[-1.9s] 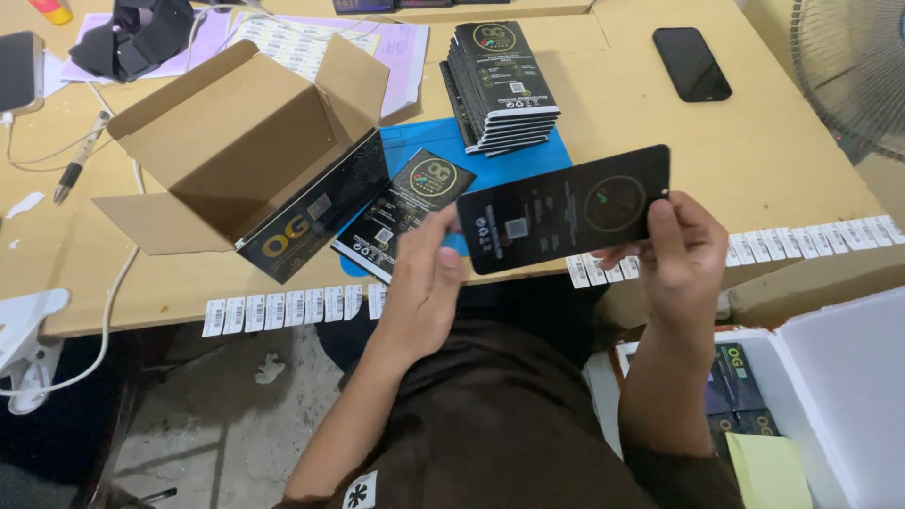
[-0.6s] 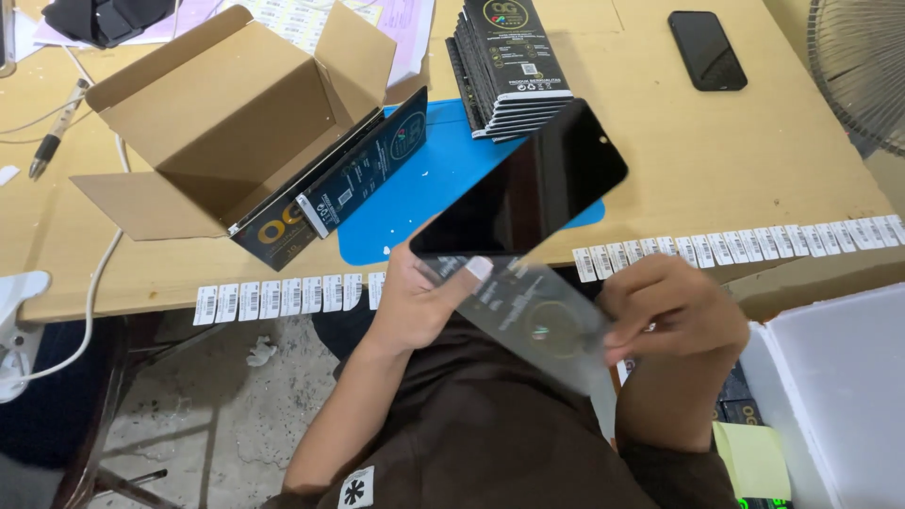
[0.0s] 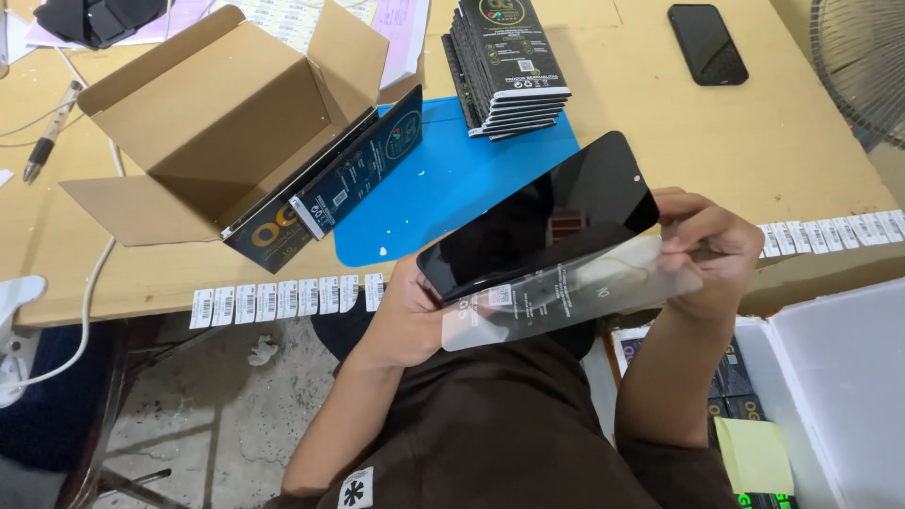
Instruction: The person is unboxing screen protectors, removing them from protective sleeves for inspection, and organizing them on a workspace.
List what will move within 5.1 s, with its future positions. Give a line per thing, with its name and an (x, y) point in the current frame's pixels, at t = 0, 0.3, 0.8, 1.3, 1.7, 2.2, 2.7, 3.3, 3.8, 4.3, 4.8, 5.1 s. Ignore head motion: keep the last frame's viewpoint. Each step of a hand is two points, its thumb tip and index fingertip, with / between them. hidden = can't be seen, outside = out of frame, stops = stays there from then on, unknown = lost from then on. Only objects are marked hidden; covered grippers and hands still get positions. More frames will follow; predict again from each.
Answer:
phone display panel with orange flex cable: (540, 219) (540, 215) (538, 218) (531, 206) (530, 205) (545, 279) (537, 278) (540, 281) (538, 280) (536, 277) (528, 288) (531, 279)
clear printed protective film: (568, 294) (561, 294) (539, 304) (526, 294) (528, 291) (557, 283) (540, 263) (540, 268) (536, 263) (536, 262) (528, 288) (531, 279)
left hand: (503, 308)/(508, 255) (502, 296)/(496, 287) (496, 292)/(482, 288) (489, 281)/(488, 271) (488, 278)/(492, 246) (512, 303)/(544, 255) (476, 251)/(507, 228) (466, 241)/(497, 238) (457, 238)/(482, 243) (456, 240)/(485, 242) (459, 235)/(485, 248) (454, 225)/(495, 257)
right hand: (667, 258)/(671, 248) (670, 260)/(672, 246) (656, 299)/(664, 283) (643, 298)/(645, 282) (639, 296)/(644, 280) (640, 231)/(644, 247) (645, 211)/(646, 228) (655, 229)/(654, 244) (655, 229)/(653, 243) (655, 225)/(649, 242) (629, 243)/(630, 259) (637, 240)/(638, 254)

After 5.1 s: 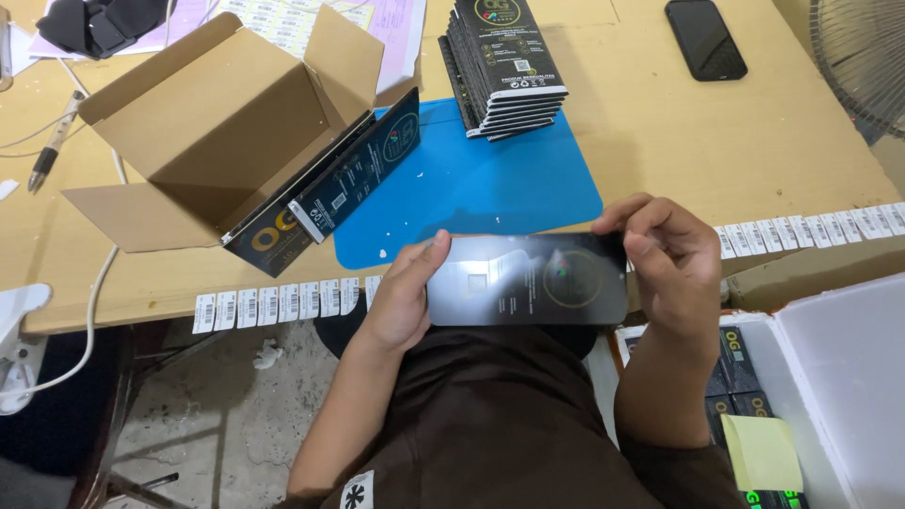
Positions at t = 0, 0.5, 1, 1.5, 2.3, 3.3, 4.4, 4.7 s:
phone display panel with orange flex cable: (527, 279) (525, 256) (535, 262) (546, 303) (556, 286) (520, 190) (524, 196) (548, 209)
clear printed protective film: (527, 279) (525, 256) (535, 262) (547, 285) (563, 280) (463, 307) (524, 196) (548, 209)
left hand: (449, 226)/(491, 257) (443, 235)/(491, 222) (479, 254)/(509, 227) (484, 263)/(497, 302) (491, 273)/(526, 269) (454, 232)/(482, 188) (462, 239)/(484, 194) (473, 253)/(501, 213)
right hand: (633, 237)/(635, 251) (625, 260)/(626, 250) (625, 253)/(648, 280) (644, 228)/(647, 251) (666, 225)/(660, 248) (567, 352)/(532, 301) (533, 266)/(533, 188) (579, 238)/(602, 144)

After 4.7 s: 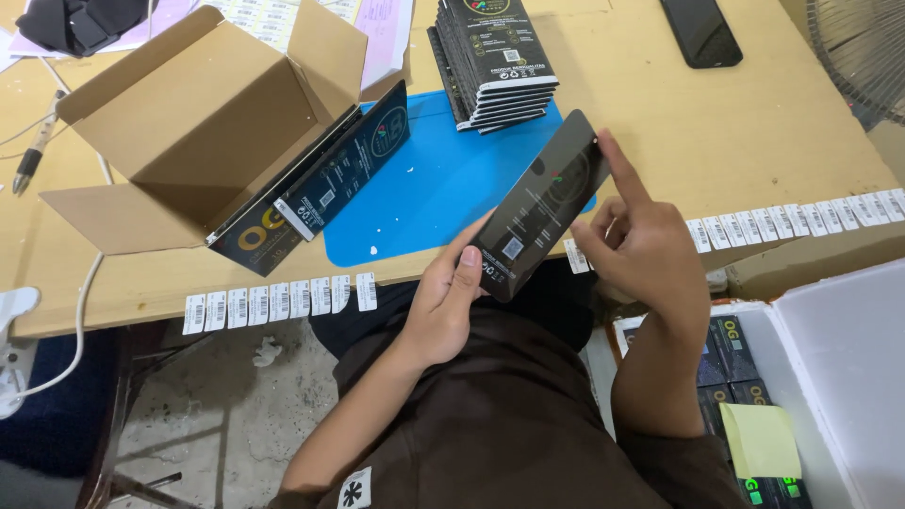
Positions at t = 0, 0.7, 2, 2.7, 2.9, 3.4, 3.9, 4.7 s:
phone display panel with orange flex cable: (540, 205) (557, 236) (569, 240) (590, 233) (587, 221) (527, 204) (458, 187) (500, 211)
clear printed protective film: (540, 205) (557, 236) (569, 240) (590, 233) (587, 221) hidden hidden hidden
left hand: (465, 251)/(493, 209) (505, 266)/(519, 227) (495, 264)/(528, 249) (498, 281)/(513, 315) (547, 309)/(520, 214) (485, 261)/(502, 206) (485, 256)/(466, 198) (507, 268)/(501, 218)
right hand: (572, 234)/(595, 138) (582, 226)/(675, 137) (585, 224)/(675, 138) (621, 207)/(711, 130) (610, 202)/(707, 137) (629, 265)/(700, 170) (561, 278)/(557, 236) (596, 287)/(640, 307)

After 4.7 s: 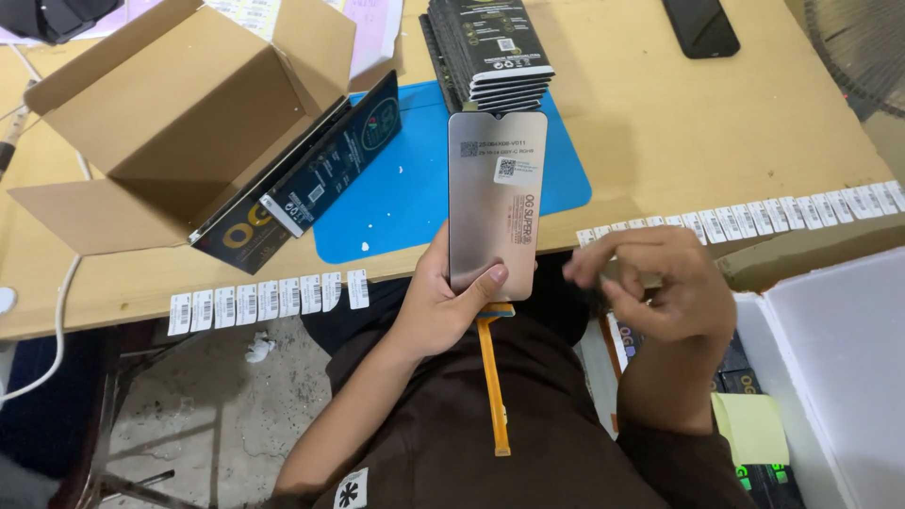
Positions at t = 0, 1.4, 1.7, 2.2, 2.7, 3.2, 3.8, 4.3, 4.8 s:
phone display panel with orange flex cable: (496, 206) (543, 243) (549, 240) (567, 259) (609, 236) (620, 223) (692, 182) (691, 213) (678, 232)
black OG sleeve: (334, 156) (334, 156) (334, 156) (334, 156) (278, 175) (327, 172) (430, 233) (430, 246) (423, 240)
open OG cardboard box: (198, 134) (198, 134) (198, 134) (198, 134) (168, 124) (179, 115) stops
white barcode sticker: hidden (556, 237) (559, 242) (570, 263) (622, 246) (639, 233) (713, 197) (696, 227) (688, 242)
left hand: (503, 266)/(497, 215) (519, 290)/(532, 237) (529, 299)/(543, 252) (524, 299)/(543, 267) (393, 166)/(317, 111) (335, 173)/(341, 161) (484, 250)/(424, 197) (492, 257)/(477, 218) (494, 252)/(459, 199)
right hand: (594, 284)/(638, 304) (548, 230)/(608, 175) (579, 239)/(595, 205) (580, 263)/(589, 231) (640, 250)/(662, 217) (654, 237)/(706, 175) (718, 201)/(849, 151) (704, 232)/(817, 209) (698, 244)/(860, 236)

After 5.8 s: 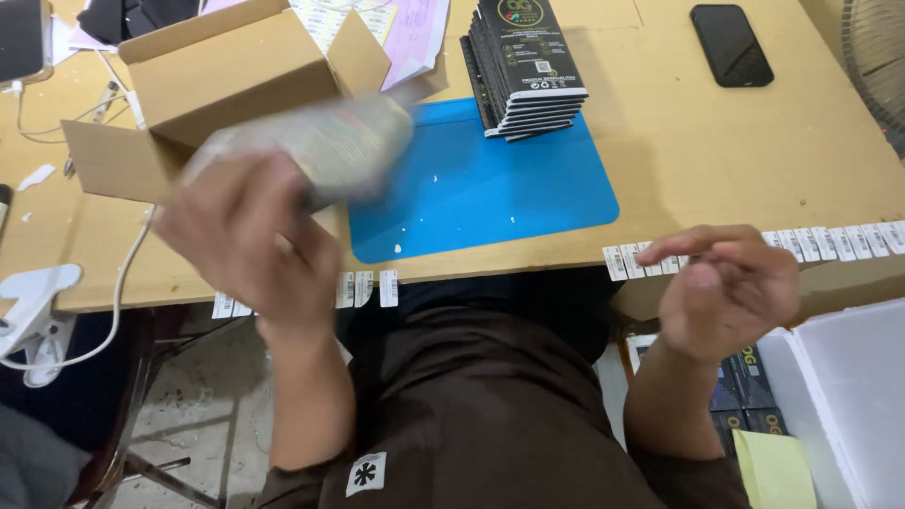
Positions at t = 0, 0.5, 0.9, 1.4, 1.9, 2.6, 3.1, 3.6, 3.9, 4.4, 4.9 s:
black OG sleeve: (297, 153) (265, 160) (270, 162) (301, 147) (311, 137) (263, 159) stops
open OG cardboard box: (238, 102) (238, 102) (238, 102) (239, 120) stops
black OG sleeve: (532, 41) (532, 41) (532, 41) (532, 41) (532, 41) (537, 62) (510, 185) (543, 264) (526, 257) (502, 265) (428, 188)
left hand: (278, 185)/(303, 180) (277, 148)/(298, 134) (332, 138)/(286, 189) (295, 106)/(263, 163) (308, 102)/(266, 161) (418, 178)/(402, 179) (454, 198)/(452, 140) (482, 249)/(515, 186) (570, 316)/(517, 194) (511, 261)/(555, 232) (476, 208)/(423, 194)
right hand: (695, 265)/(717, 249) (720, 265)/(721, 260) (714, 261)/(715, 261) (717, 264)/(715, 259) (638, 205)/(634, 195) (541, 133)/(561, 86) (579, 222)/(539, 210) (608, 266)/(661, 186) (601, 260)/(598, 229) (598, 259)/(583, 255) (794, 198)/(767, 206)

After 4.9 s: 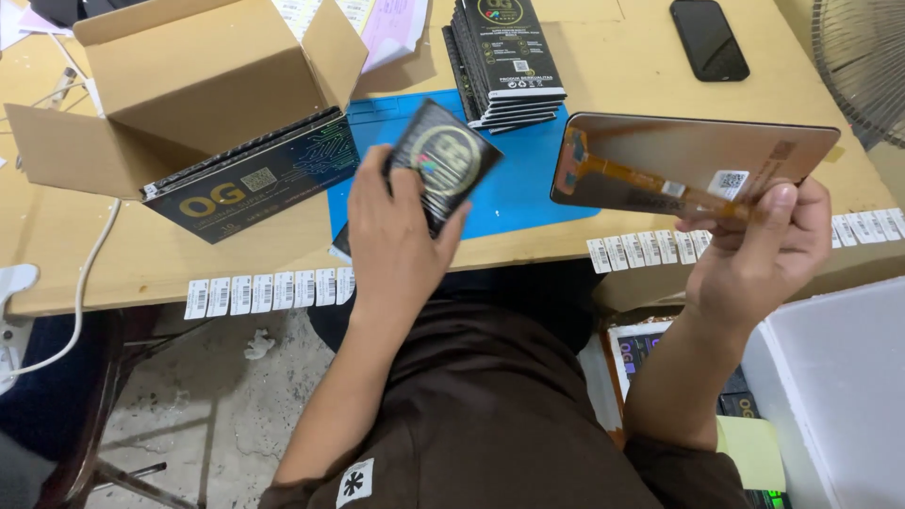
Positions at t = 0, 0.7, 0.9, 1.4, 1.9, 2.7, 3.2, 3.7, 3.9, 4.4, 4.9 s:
black OG sleeve: (420, 181) (399, 187) (355, 155) stops
phone display panel with orange flex cable: (690, 167) (590, 258) (575, 271) (520, 188) (536, 171) (524, 174) (652, 122) (596, 130) (544, 158) (533, 167) (526, 184)
left hand: (469, 201)/(415, 187) (440, 207)/(451, 183) (528, 298)/(534, 299) (489, 256)/(495, 228) (531, 275)/(530, 292) (536, 289)/(522, 283) (537, 290)/(548, 253) (561, 377)/(568, 363) (562, 399)/(565, 359) (557, 412)/(557, 362) (541, 295)/(545, 300)
right hand: (785, 190)/(758, 198) (687, 219)/(679, 214) (653, 220)/(641, 219) (530, 267)/(522, 266) (560, 234)/(538, 216) (538, 254)/(529, 231) (637, 203)/(627, 185) (592, 207)/(580, 189) (553, 234)/(541, 214) (547, 247)/(534, 234) (550, 249)/(527, 235)

